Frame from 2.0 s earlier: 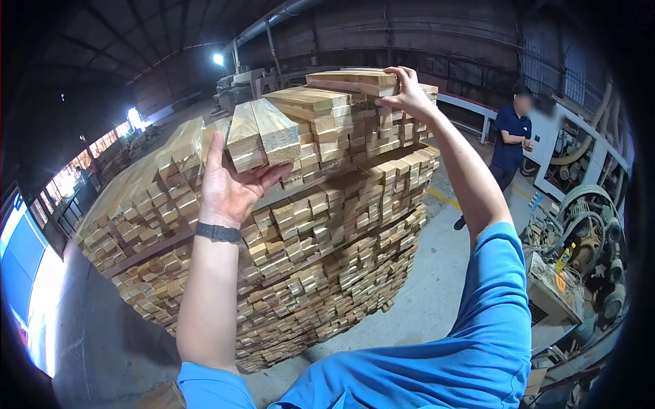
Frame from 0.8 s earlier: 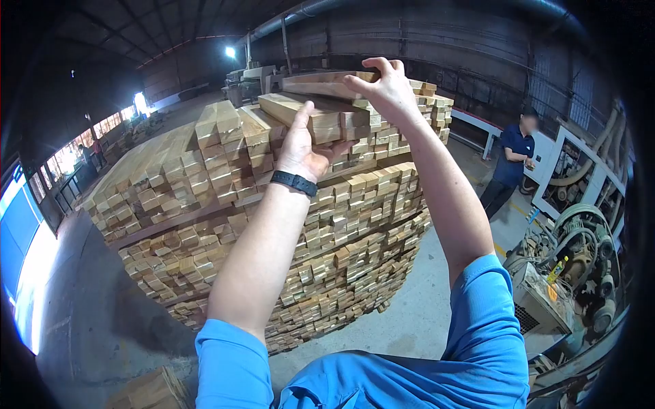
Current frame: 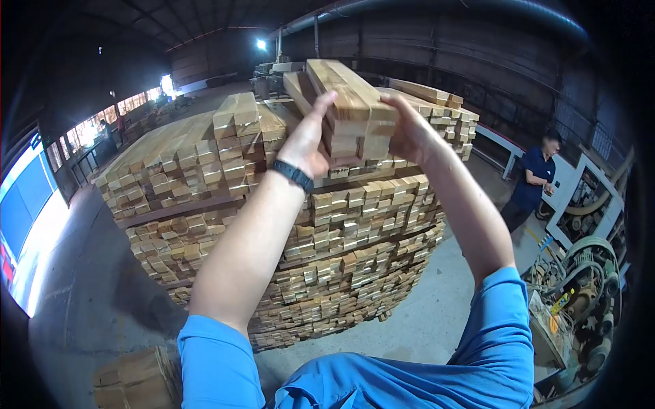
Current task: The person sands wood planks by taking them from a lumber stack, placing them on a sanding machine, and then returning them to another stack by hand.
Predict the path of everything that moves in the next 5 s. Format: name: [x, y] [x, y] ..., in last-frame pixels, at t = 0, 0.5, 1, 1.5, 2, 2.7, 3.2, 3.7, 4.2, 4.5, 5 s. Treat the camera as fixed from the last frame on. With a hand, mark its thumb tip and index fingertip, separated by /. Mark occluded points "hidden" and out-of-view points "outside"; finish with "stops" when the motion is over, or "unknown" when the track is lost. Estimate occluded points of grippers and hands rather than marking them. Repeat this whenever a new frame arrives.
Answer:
wood plank with brown grain: [299, 94] [320, 101] [183, 195] hidden hidden hidden hidden hidden hidden hidden hidden
pale wood plank: [376, 144] [338, 65] [173, 145] hidden hidden hidden hidden hidden hidden hidden hidden
golden wood plank: [335, 87] [361, 133] [256, 274] hidden hidden hidden hidden hidden hidden hidden hidden
tan wood plank: [359, 89] [387, 132] [305, 238] hidden hidden hidden hidden hidden hidden hidden hidden
left hand: [334, 89]/[348, 106] [350, 193]/[333, 176] [328, 375]/[223, 306] unknown
right hand: [384, 95]/[363, 110] [379, 202]/[374, 175] [356, 314]/[325, 250] outside unknown

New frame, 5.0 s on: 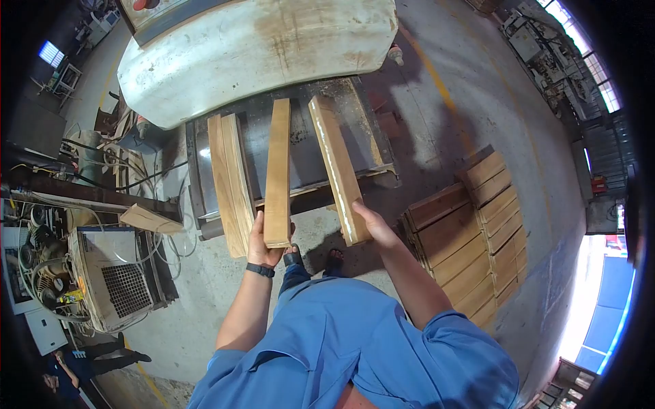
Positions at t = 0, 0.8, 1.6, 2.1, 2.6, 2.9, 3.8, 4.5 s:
wood plank with brown grain: [223, 186] [223, 186] [223, 186] [228, 183] [228, 183] [242, 192] [221, 176] [216, 133]
pale wood plank: [239, 179] [239, 179] [239, 179] [243, 182] [245, 182] [261, 191] [256, 172] [244, 125]
golden wood plank: [277, 172] [297, 160] [263, 111] [254, 110] [254, 110] [254, 110] [254, 110] hidden
tan wood plank: [337, 167] [312, 151] [272, 99] [263, 102] [263, 102] [263, 102] [263, 102] hidden
left hand: [263, 211]/[279, 209] [309, 212]/[304, 204] [212, 216]/[208, 208] [230, 226]/[233, 231] [242, 229]/[246, 228] [260, 237]/[263, 238] [255, 245]/[235, 221] [230, 178]/[228, 152]
right hand: [357, 203]/[344, 208] [326, 233]/[327, 202] [293, 150]/[288, 126] [250, 224]/[262, 224] [253, 233]/[261, 225] [273, 240]/[283, 233] [288, 247]/[282, 210] [263, 167]/[253, 140]

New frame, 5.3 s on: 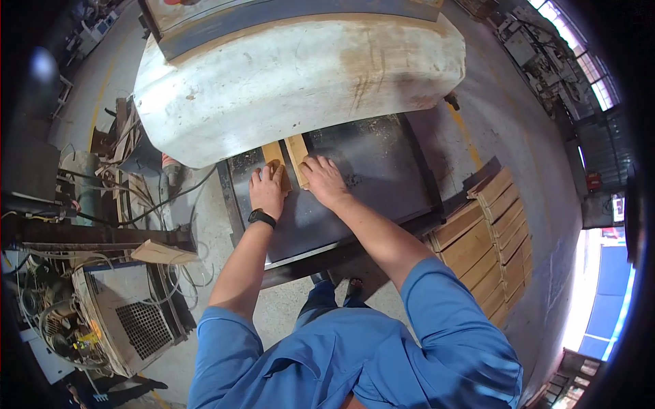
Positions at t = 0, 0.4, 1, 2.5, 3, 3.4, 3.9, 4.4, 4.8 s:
wood plank with brown grain: [274, 162] [276, 157] [309, 193] hidden hidden hidden hidden hidden hidden
pale wood plank: [298, 155] [300, 156] [332, 196] hidden hidden hidden hidden hidden hidden
left hand: [284, 193]/[281, 166] [278, 178]/[275, 153] [395, 321]/[404, 308] outside outside outside outside unknown
right hand: [307, 182]/[303, 167] [310, 188]/[306, 162] [409, 346]/[414, 340] unknown

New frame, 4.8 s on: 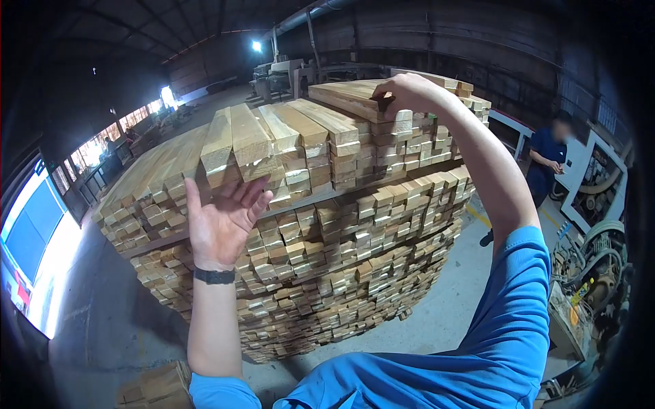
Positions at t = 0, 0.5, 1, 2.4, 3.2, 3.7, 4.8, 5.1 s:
pair of light wood planks: [234, 138] [238, 140] [228, 144] [213, 173] [233, 218] outside hidden hidden
brown-streaked wood plank: [346, 101] [346, 96] [334, 103] [300, 128] [292, 178] [198, 284] hidden hidden
yellowish wood plank: [362, 94] [359, 87] [352, 95] [334, 120] [321, 165] [204, 254] hidden hidden
left hand: [184, 179]/[240, 168] [200, 159]/[250, 144] [187, 160]/[242, 151] [168, 176]/[213, 164] [219, 275]/[245, 243] outside unknown
right hand: [389, 117]/[377, 95] [383, 94]/[381, 82] [326, 104]/[357, 93] [321, 103]/[335, 108] [350, 235]/[328, 208] [310, 350]/[262, 340] unknown

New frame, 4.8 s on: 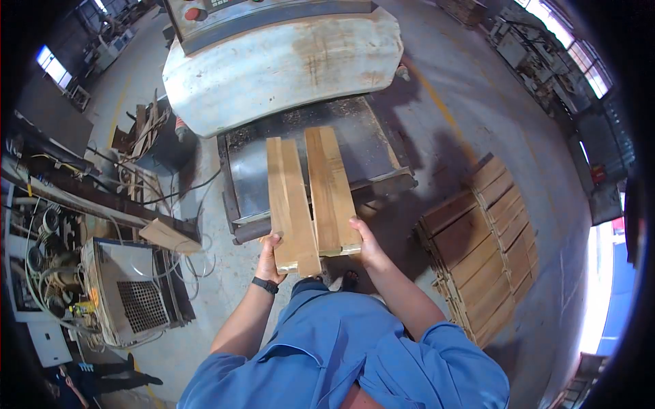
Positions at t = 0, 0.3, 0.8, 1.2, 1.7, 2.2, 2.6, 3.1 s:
pair of light wood planks: [291, 202] [272, 192] [262, 183] stops
brown-streaked wood plank: [321, 190] [310, 181] [309, 179] [308, 174] [315, 177] [312, 176] [300, 174] [302, 175]
yellowish wood plank: [340, 187] [326, 177] [324, 174] [323, 171] [330, 174] [342, 171] stops
left hand: [277, 234]/[289, 227] [264, 227]/[270, 220] [266, 226]/[251, 216] [317, 210]/[316, 212] [322, 214]/[320, 218] [313, 210]/[325, 213] [294, 209]/[311, 201] [300, 210]/[308, 210]
right hand: [351, 220]/[340, 215] [336, 208]/[330, 210] [337, 206]/[335, 210] [332, 208]/[334, 208] [337, 214]/[345, 217] [348, 207]/[353, 209] [352, 208]/[355, 207] [355, 205]/[359, 192]

